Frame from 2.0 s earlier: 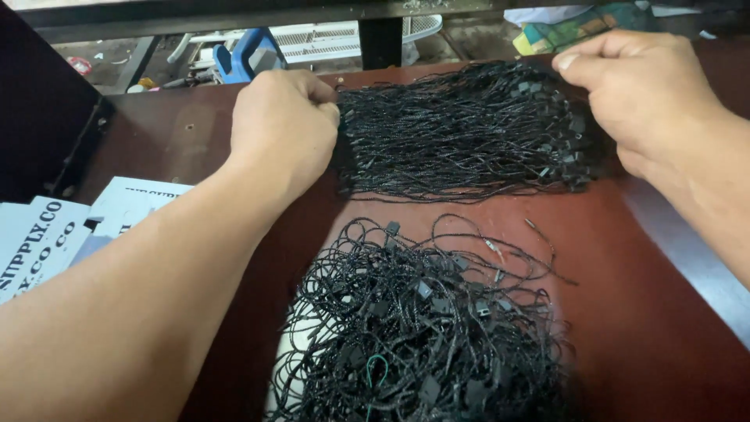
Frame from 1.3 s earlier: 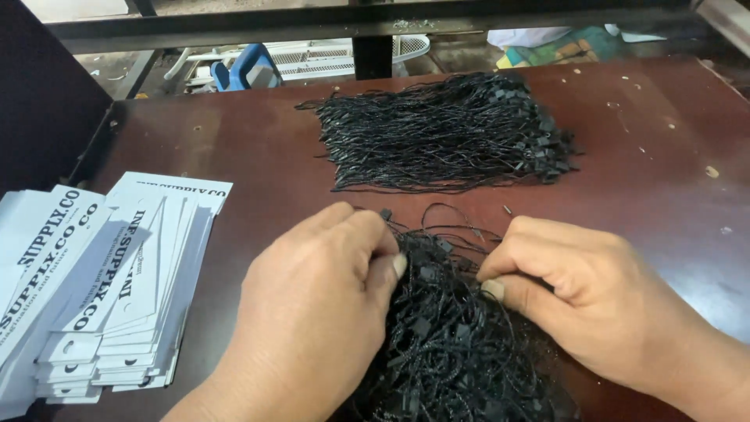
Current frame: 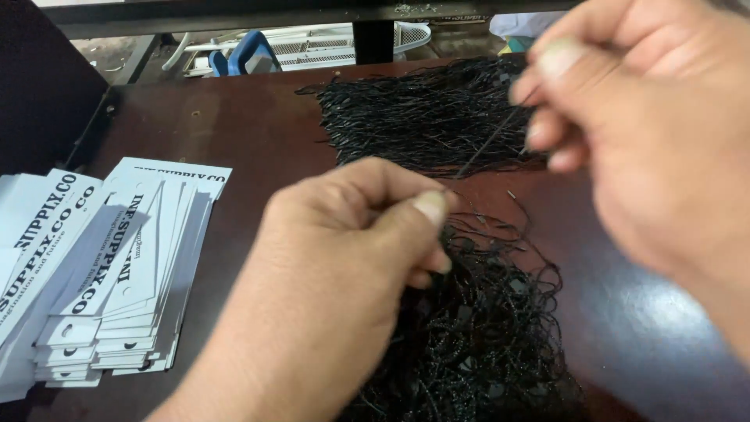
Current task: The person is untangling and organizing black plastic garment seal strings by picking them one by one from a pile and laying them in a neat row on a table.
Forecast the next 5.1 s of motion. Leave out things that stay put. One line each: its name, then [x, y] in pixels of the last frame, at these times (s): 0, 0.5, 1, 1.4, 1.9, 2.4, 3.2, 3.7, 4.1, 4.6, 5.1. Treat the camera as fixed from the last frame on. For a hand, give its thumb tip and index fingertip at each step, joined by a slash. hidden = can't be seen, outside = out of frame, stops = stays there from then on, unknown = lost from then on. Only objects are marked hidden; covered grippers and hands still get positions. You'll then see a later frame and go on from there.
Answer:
black seal string: [486, 143] [451, 105] [454, 51] [443, 66] hidden hidden hidden hidden hidden hidden hidden
black seal string: hidden hidden hidden hidden hidden hidden [519, 233] [552, 184] [526, 165] [492, 141] [466, 124]
left hand: [462, 181]/[475, 184] [315, 130]/[329, 151] [339, 73]/[348, 82] [345, 90]/[345, 91] [346, 141]/[367, 148] [410, 243]/[403, 242] [400, 223]/[402, 222] [526, 216]/[526, 252] [445, 249]/[456, 225] [401, 165]/[423, 212] [327, 140]/[335, 165]
right hand: [525, 79]/[518, 74] [578, 65]/[575, 66] [554, 26]/[565, 32] [532, 56]/[538, 51] [551, 106]/[544, 92] [492, 252]/[470, 239] [542, 228]/[545, 244] [591, 147]/[572, 160] [612, 140]/[651, 120] [583, 106]/[573, 101] [597, 97]/[592, 90]

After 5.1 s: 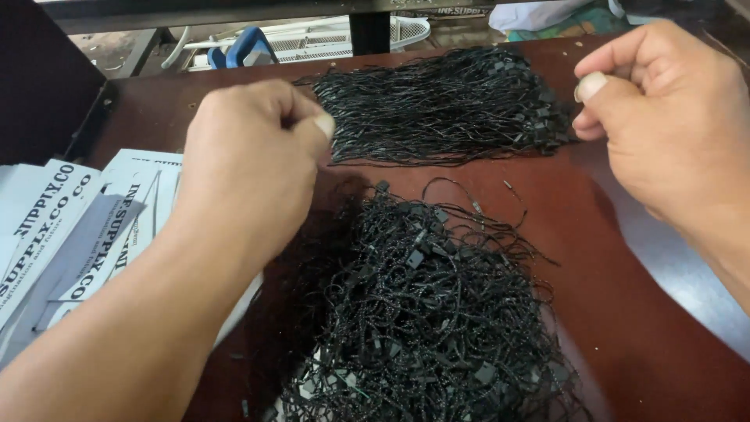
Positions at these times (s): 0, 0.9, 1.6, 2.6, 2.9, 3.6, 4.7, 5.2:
black seal string: [457, 110] [436, 57] hidden hidden hidden hidden hidden hidden
black seal string: hidden hidden hidden [448, 216] [465, 250] [517, 180] [492, 167] [513, 152]
left hand: [317, 127]/[326, 152] [324, 70]/[326, 79] [310, 81]/[330, 81] [419, 215]/[419, 235] [461, 256]/[459, 241] [524, 226]/[536, 256] [370, 212]/[369, 245] [494, 164]/[516, 160]
right hand: [589, 81]/[584, 74] [545, 51]/[540, 58] [587, 34]/[573, 29] [522, 235]/[498, 195] [468, 256]/[464, 231] [524, 120]/[529, 109] [633, 115]/[607, 124] [533, 122]/[509, 130]

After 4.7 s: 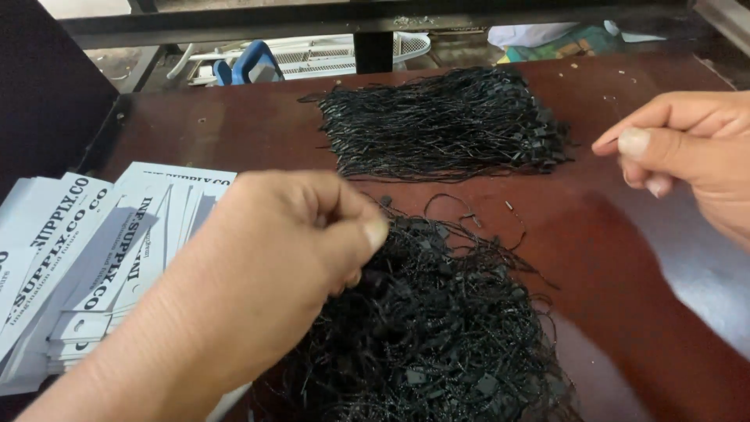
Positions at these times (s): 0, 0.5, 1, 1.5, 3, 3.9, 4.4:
black seal string: [492, 185] [512, 173] [463, 123] [442, 69] hidden hidden hidden
left hand: [376, 229]/[376, 261] [495, 185]/[515, 180] [338, 149]/[345, 170] [349, 79]/[344, 92] [409, 220]/[406, 228] stops
right hand: [626, 136]/[602, 144] [531, 143]/[508, 150] [578, 93]/[574, 71] [535, 48]/[540, 40] [491, 248]/[488, 251] [526, 262]/[497, 244] [509, 290]/[494, 277]

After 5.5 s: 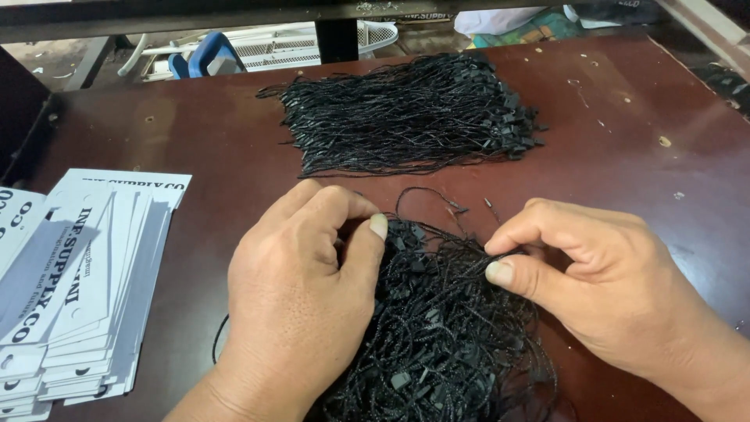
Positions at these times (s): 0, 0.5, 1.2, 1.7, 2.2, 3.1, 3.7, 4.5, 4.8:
black seal string: [483, 258] [493, 248] [499, 246] [500, 238] [498, 239] [502, 237] [510, 235] [478, 254] [534, 173]
left hand: [371, 220]/[373, 231] [371, 219]/[375, 233] [371, 219]/[374, 231] [369, 220]/[373, 230] [370, 220]/[375, 232] [369, 220]/[372, 233] [369, 220]/[372, 232] [527, 281]/[510, 174] [508, 232]/[503, 263]
right hand: [491, 267]/[493, 264] [507, 243]/[512, 250] [519, 249]/[502, 240] [515, 232]/[511, 236] [518, 234]/[512, 239] [519, 240]/[515, 223] [530, 227]/[528, 218] [563, 171]/[568, 165] [594, 121]/[595, 129]

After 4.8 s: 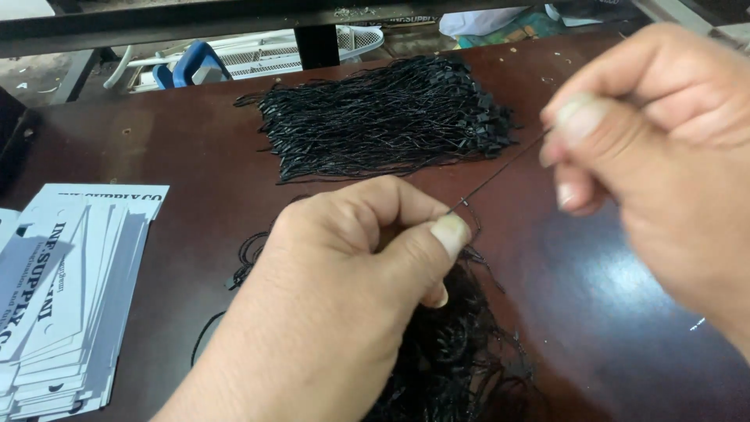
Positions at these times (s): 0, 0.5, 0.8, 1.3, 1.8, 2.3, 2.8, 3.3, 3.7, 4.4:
black seal string: [498, 171] [479, 207] [507, 200] [489, 214] [510, 205] [492, 204] [415, 182] [381, 60] [377, 62] hidden
left hand: [473, 230]/[468, 261] [471, 225]/[470, 258] [472, 263]/[447, 295] [450, 243]/[444, 278] [520, 253]/[511, 249] [399, 283]/[407, 286] [266, 206]/[271, 233] [259, 75]/[246, 101] [272, 80]/[267, 95] [240, 93]/[252, 105]
right hand: [554, 119]/[556, 126] [516, 196]/[504, 196] [551, 176]/[538, 187] [544, 189]/[532, 207] [547, 179]/[536, 197] [579, 159]/[564, 163] [546, 155]/[543, 142] [488, 40]/[489, 42] [467, 42]/[471, 43] [486, 49]/[481, 41]

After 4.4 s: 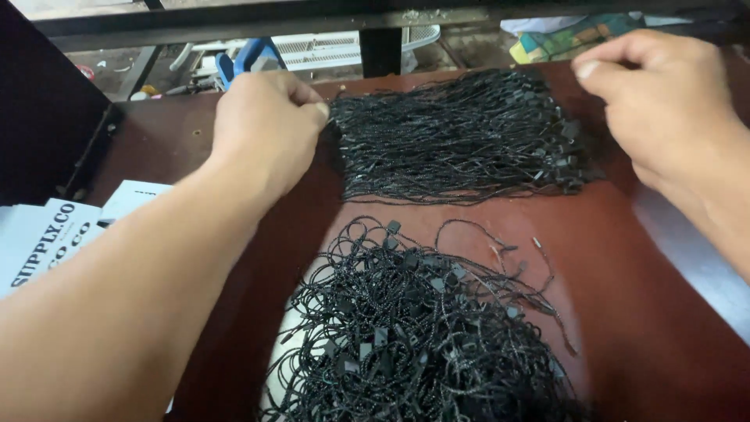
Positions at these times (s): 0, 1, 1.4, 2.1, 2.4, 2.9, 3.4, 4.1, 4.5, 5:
black seal string: hidden hidden hidden hidden [547, 352] [561, 338] [571, 324] [576, 295] [596, 310] [637, 247]
left hand: [312, 109]/[322, 120] [410, 298]/[405, 311] [409, 302]/[407, 297] [488, 357]/[472, 351] [485, 348]/[469, 347] [480, 348]/[466, 349] [479, 353]/[465, 350] [631, 355]/[618, 253] [559, 351]/[545, 369] [521, 346]/[523, 283]
right hand: [582, 71]/[578, 62] [547, 340]/[546, 354] [587, 333]/[574, 319] [558, 344]/[563, 355] [557, 358]/[575, 363] [587, 345]/[567, 328] [603, 329]/[608, 320] [581, 246]/[575, 237] [637, 284]/[630, 256] outside

